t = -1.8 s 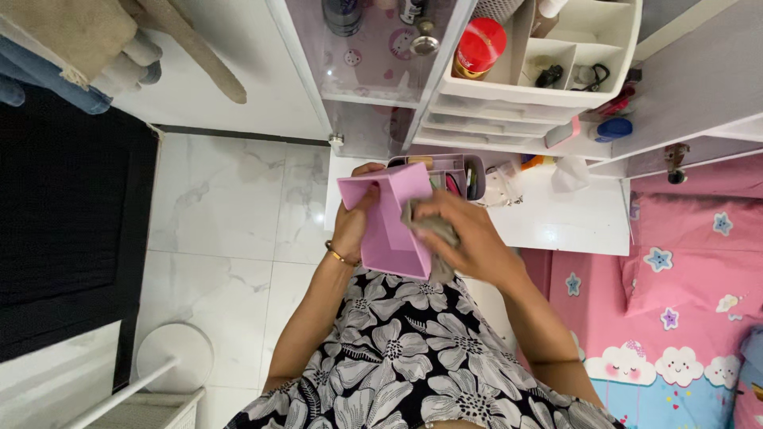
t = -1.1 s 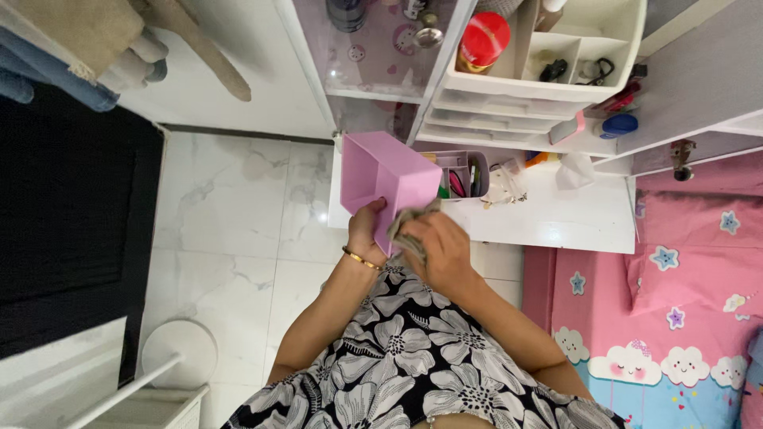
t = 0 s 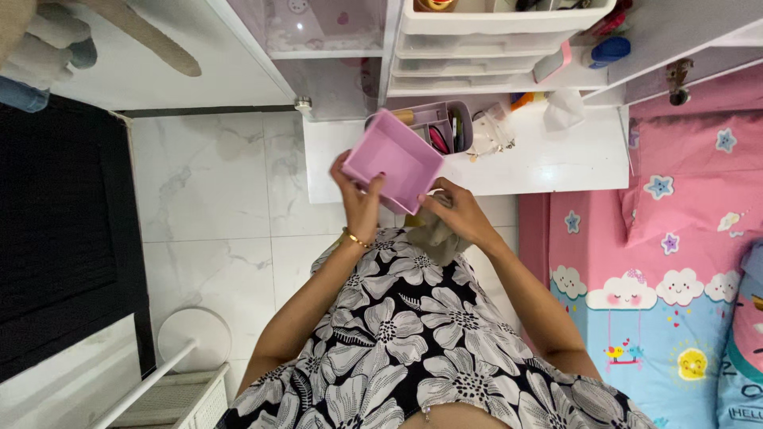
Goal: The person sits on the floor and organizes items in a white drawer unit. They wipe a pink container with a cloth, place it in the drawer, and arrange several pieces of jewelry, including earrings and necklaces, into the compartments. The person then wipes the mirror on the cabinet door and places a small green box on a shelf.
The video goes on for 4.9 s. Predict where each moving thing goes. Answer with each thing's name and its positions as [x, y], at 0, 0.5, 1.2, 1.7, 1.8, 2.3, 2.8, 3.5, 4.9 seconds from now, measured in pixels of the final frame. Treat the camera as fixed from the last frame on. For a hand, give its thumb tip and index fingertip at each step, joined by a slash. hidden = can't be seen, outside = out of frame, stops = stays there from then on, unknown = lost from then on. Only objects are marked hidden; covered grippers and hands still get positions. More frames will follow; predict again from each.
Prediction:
pink square container: [392, 162] [434, 188] [420, 148] stops
olive-gray cloth: [436, 236] [480, 225] [465, 204] [457, 169] [456, 169] [461, 151] [455, 181] [346, 145] [352, 149]
purple compartment organizer: [432, 127] [432, 127] [432, 127] [420, 117] [423, 116] [431, 103] stops
white earring card: hidden hidden hidden hidden hidden hidden hidden [484, 135] [413, 172]
left hand: [380, 177]/[342, 151] [410, 213]/[398, 198] [390, 195]/[390, 191] [391, 194]/[388, 192] [391, 192]/[388, 190] [394, 173]/[397, 174] [401, 169]/[383, 164] [344, 158]/[329, 148] [404, 178]/[404, 174]
right hand: [423, 199]/[428, 194] [456, 199]/[464, 194] [454, 173]/[464, 169] [464, 136]/[468, 137] [467, 138]/[471, 139] [476, 121]/[478, 124] [477, 155]/[460, 165] [471, 149]/[475, 141] [432, 183]/[442, 164]

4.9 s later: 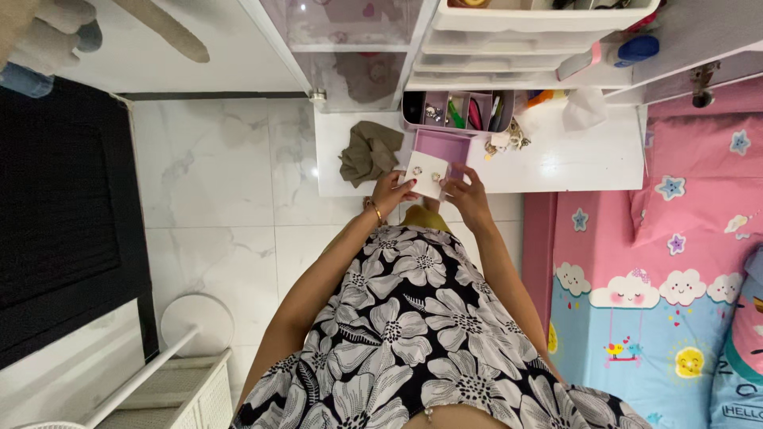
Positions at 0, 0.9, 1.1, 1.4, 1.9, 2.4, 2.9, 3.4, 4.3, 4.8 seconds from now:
white earring card: [426, 174] [429, 159] stops
clear pouch with hoop earrings: hidden hidden hidden hidden [513, 127] [511, 154] [432, 158] [425, 153] stops
left hand: [416, 179]/[416, 174] [403, 196]/[409, 187] [404, 196]/[410, 186] [409, 194]/[415, 185] [407, 196]/[413, 186] [408, 193]/[415, 183] [404, 194]/[410, 185] [405, 193]/[413, 185] stops
right hand: [445, 185]/[455, 166] [440, 164]/[452, 146] [445, 161]/[451, 144] [486, 158]/[485, 152] [509, 138]/[520, 119] [522, 169]/[523, 159] [446, 170]/[442, 163] [435, 158]/[433, 152] [490, 143]/[503, 137] [487, 174]/[484, 169]

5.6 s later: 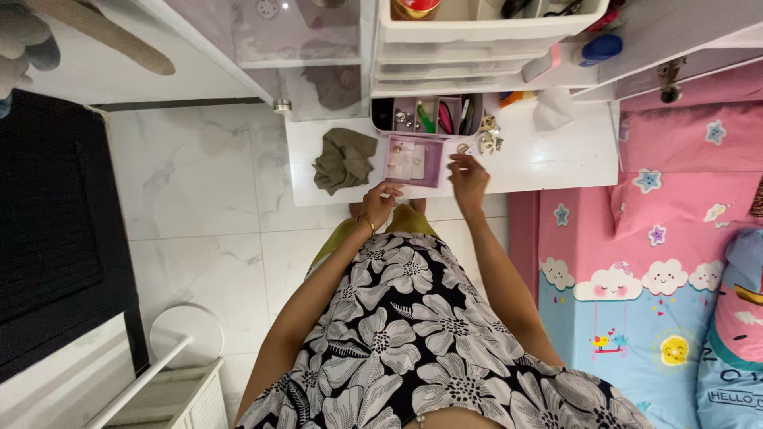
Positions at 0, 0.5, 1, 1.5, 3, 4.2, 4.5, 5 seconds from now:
small clear jewelry packet: hidden [469, 156] [441, 158] [404, 154] hidden hidden hidden hidden
gold ring-shaped jewelry: [463, 149] [463, 149] [463, 149] [463, 149] [447, 159] [412, 148] stops
pearl-white logo brooch: [489, 143] [489, 143] [489, 143] [489, 143] [489, 143] [478, 150] [475, 154] [407, 161]
left hand: [393, 196]/[401, 186] [392, 192]/[400, 183] [389, 192]/[396, 182] [387, 190]/[394, 181] [400, 185]/[409, 174] [424, 180]/[430, 165] [417, 180]/[425, 166] [395, 179]/[399, 164]
right hand: [452, 165]/[451, 157] [463, 157]/[468, 144] [444, 165]/[445, 157] [409, 156]/[407, 147] [455, 163]/[448, 159] [462, 156]/[481, 142] [477, 155]/[478, 148] [415, 162]/[414, 154]

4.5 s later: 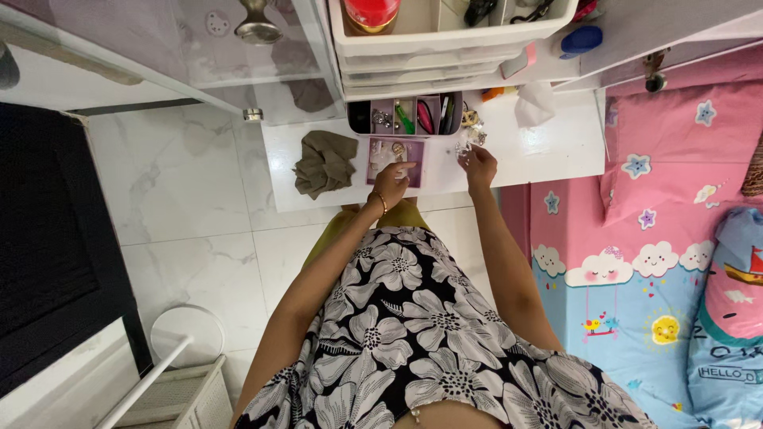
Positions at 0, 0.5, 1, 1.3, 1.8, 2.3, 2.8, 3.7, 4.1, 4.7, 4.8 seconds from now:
pearl-white logo brooch: [464, 149] [395, 160] stops
tiny stud earring: hidden hidden [427, 157] [427, 159] [406, 168] hidden hidden hidden hidden hidden hidden
small pale earring: hidden hidden hidden hidden hidden hidden hidden [471, 134] [472, 139] [425, 161] [411, 165]
left hand: [406, 178]/[414, 164] [384, 179]/[388, 164] [387, 181]/[393, 167] [387, 183]/[393, 169] [389, 181]/[395, 168] [395, 181]/[399, 169] [391, 182]/[400, 171] [391, 180]/[395, 163] stops
right hand: [467, 149]/[467, 142] [403, 160]/[401, 152] [442, 154]/[441, 146] [421, 156]/[422, 149] [411, 174]/[409, 165] [472, 145]/[478, 137] [469, 144]/[473, 140] [459, 146]/[464, 138] [469, 140]/[478, 131] [432, 163]/[429, 155] [419, 167]/[417, 158]

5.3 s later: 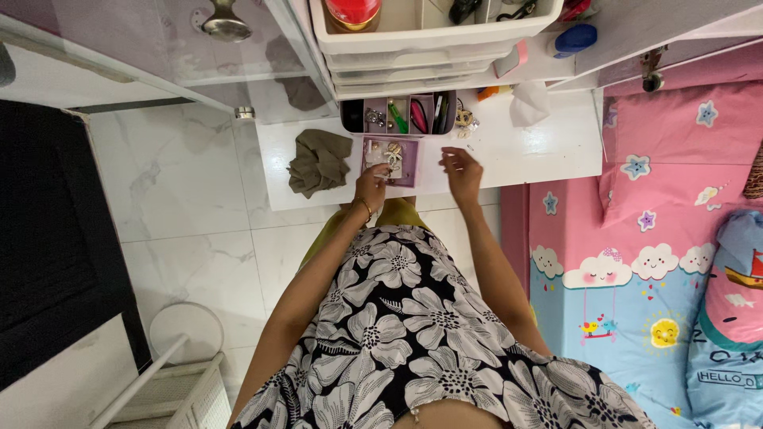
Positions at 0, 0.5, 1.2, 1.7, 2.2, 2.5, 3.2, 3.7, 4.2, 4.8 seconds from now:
small silver earring: hidden [380, 170] [390, 167] [394, 166] [398, 165] stops
left hand: [382, 179]/[388, 162] [367, 177]/[374, 162] [381, 175]/[385, 163] [387, 174]/[389, 163] [392, 173]/[393, 169] [395, 172]/[397, 170] [391, 169]/[391, 167] stops
right hand: [446, 156]/[443, 150] [392, 178]/[384, 168] [397, 168]/[396, 165] [400, 171]/[399, 164] [404, 170]/[400, 165] [406, 165]/[399, 166] [404, 169]/[401, 163] [405, 169]/[399, 160] [400, 169]/[394, 161] [407, 167]/[397, 160]

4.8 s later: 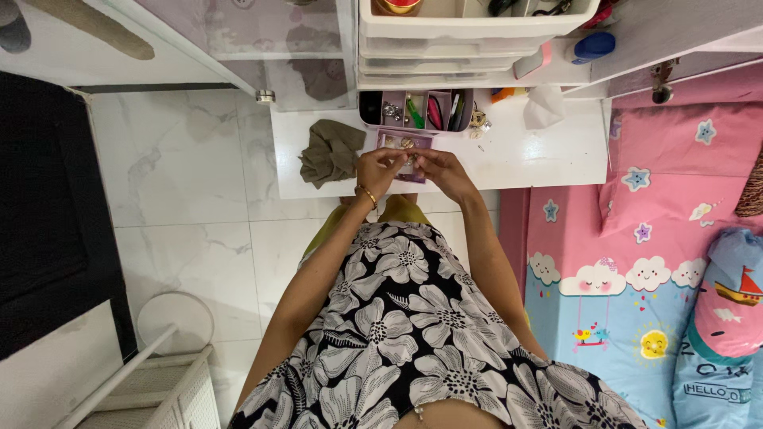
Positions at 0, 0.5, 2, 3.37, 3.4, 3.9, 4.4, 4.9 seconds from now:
small silver earring: [411, 157] [416, 157] [433, 156] [439, 166] [439, 166] [439, 165] [438, 168] [446, 170]
left hand: [405, 157]/[403, 154] [411, 155]/[409, 150] [421, 165]/[422, 150] [426, 172]/[433, 159] [427, 173]/[433, 159] [426, 174]/[429, 158] [428, 175]/[429, 158] [432, 176]/[434, 156]
right hand: [418, 160]/[408, 152] [421, 164]/[414, 155] [431, 165]/[431, 142] [442, 174]/[437, 156] [442, 174]/[437, 157] [442, 176]/[438, 155] [439, 178]/[443, 156] [449, 178]/[457, 165]

